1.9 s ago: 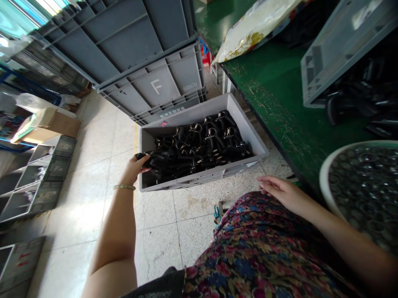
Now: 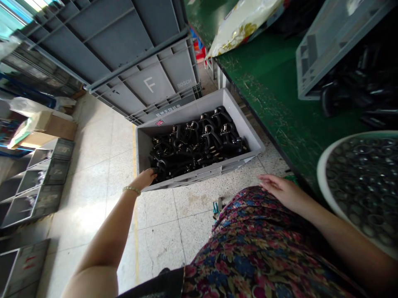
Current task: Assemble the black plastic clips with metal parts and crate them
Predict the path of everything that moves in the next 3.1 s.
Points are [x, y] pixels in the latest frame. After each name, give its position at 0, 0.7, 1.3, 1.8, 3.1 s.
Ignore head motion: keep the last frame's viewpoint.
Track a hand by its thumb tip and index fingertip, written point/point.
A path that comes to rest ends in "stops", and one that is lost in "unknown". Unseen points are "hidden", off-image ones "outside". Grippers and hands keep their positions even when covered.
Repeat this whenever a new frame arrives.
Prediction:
assembled black plastic clip: [157, 170] [152, 161] [159, 157] [148, 170] [155, 173]
left hand: [158, 176]/[158, 178] [165, 166]/[162, 165] [162, 164]/[160, 162] [155, 180]/[158, 180] [157, 168]/[156, 165]

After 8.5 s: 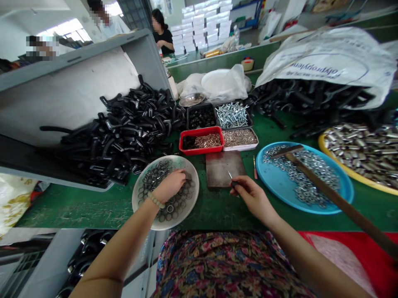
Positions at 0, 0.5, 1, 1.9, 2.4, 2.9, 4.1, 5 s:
silver screw: [231, 175] [218, 193] [322, 181] [256, 186] [232, 175] [236, 173] [236, 176] [232, 190]
small black plastic knob: [234, 185] [225, 204] [329, 190] [264, 196] [241, 183] [244, 180] [240, 184] [239, 198]
small silver nut: hidden hidden [302, 175] [252, 179] [228, 172] [232, 169] [235, 173] [231, 187]
black plastic clip handle with slot: hidden hidden hidden hidden hidden hidden [206, 164] [220, 181]
left hand: [186, 179]/[187, 183] [202, 179]/[201, 178] [298, 184]/[298, 184] [258, 180]/[255, 176] [214, 170]/[230, 170] unknown
right hand: [236, 185]/[233, 181] [232, 207]/[221, 203] [329, 196]/[330, 188] [269, 200]/[259, 192] [245, 185]/[242, 180] [247, 180]/[242, 175] [248, 192]/[233, 181] [243, 202]/[233, 197]

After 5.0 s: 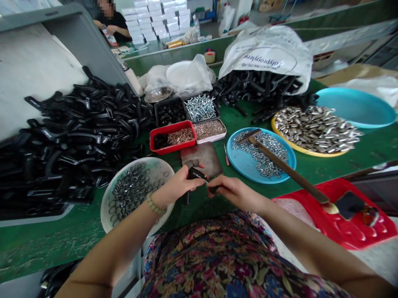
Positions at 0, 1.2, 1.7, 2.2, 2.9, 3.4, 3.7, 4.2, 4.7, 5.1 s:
wooden-handled hammer: [286, 168] [286, 168] [286, 168] [286, 168] [286, 168] [286, 168] [286, 168] [212, 147] [255, 145] [285, 158]
small black plastic knob: [213, 189] [209, 186] [208, 188] [198, 177] hidden hidden hidden hidden hidden hidden
black plastic clip handle with slot: [194, 175] [193, 183] [192, 183] [193, 174] [203, 162] [203, 163] [204, 163] [203, 162] [204, 159] [201, 148]
small copper rivet: hidden hidden hidden hidden [185, 132] [206, 154] hidden hidden hidden hidden
left hand: [206, 180]/[204, 168] [207, 189]/[196, 165] [204, 185]/[192, 164] [199, 178]/[199, 168] [202, 171]/[203, 155] [204, 170]/[202, 156] [204, 170]/[201, 156] [203, 170]/[200, 155] [203, 162]/[206, 157] [200, 141]/[199, 137]
right hand: [217, 191]/[208, 189] [211, 187]/[203, 181] [208, 188]/[201, 175] [199, 174]/[201, 170] [187, 134]/[187, 135] [207, 154]/[207, 155] [221, 151]/[221, 146] [224, 155]/[218, 150] [253, 148]/[254, 141] [290, 125]/[292, 122]

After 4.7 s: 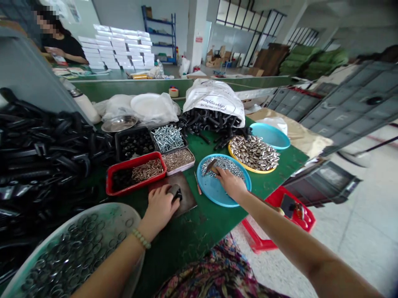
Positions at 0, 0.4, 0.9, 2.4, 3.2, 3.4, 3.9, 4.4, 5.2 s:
wooden-handled hammer: [221, 175] [241, 187] stops
black plastic clip handle with slot: [177, 195] [171, 187] [166, 193] [176, 193] [175, 213] [173, 223] [175, 228] [163, 195] [168, 207]
curved black plastic clip lever: hidden hidden hidden hidden [198, 190] [200, 207] [198, 225] [158, 193] [160, 196]
shiny metal clip jaw: hidden hidden [244, 143] [171, 173] [171, 182] [172, 190] [175, 195] stops
left hand: [176, 199]/[179, 191] [171, 179]/[169, 173] [175, 187]/[165, 181] [181, 183]/[182, 182] [176, 189]/[173, 191] [175, 196]/[173, 199] [178, 197]/[173, 204] [170, 211]/[175, 208] [137, 169]/[139, 162]
right hand: [219, 176]/[218, 168] [241, 152]/[242, 149] [244, 142]/[241, 144] [173, 164]/[177, 163] [196, 177]/[191, 175] [184, 180]/[187, 191] [177, 184]/[179, 198] [155, 168]/[156, 169] [152, 165]/[152, 167]

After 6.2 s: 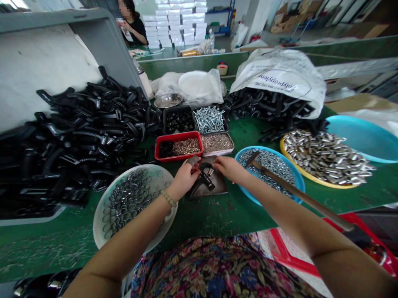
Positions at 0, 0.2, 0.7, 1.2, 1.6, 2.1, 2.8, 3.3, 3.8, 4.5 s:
wooden-handled hammer: [292, 190] [292, 190] [292, 190] [273, 180] [222, 169] [255, 168] [219, 170] [287, 188] stops
curved black plastic clip lever: [203, 167] [204, 167] [204, 168] [205, 167] [203, 166] [203, 166] [201, 169] [207, 188] [211, 186] [212, 188]
shiny metal clip jaw: [210, 171] [211, 171] [210, 174] [209, 172] [210, 171] [210, 171] [210, 174] [202, 167] [205, 168] [204, 169]
thin metal punch tool: [232, 174] [232, 174] [232, 174] [232, 174] [232, 174] [232, 174] [232, 174] [232, 174] [226, 166] [209, 167]
left hand: [198, 171]/[201, 159] [198, 171]/[201, 160] [198, 171]/[202, 159] [201, 173]/[206, 172] [199, 184]/[202, 174] [199, 187]/[203, 178] [198, 185]/[195, 168] [200, 177]/[198, 183] [201, 188]/[201, 183] [200, 189]/[200, 184]
right hand: [214, 165]/[214, 166] [214, 164]/[215, 165] [214, 170]/[214, 172] [256, 170]/[257, 166] [224, 169]/[222, 166] [250, 164]/[250, 158] [219, 172]/[218, 170] [237, 176]/[233, 174] [225, 168]/[223, 166] [209, 165]/[211, 166]

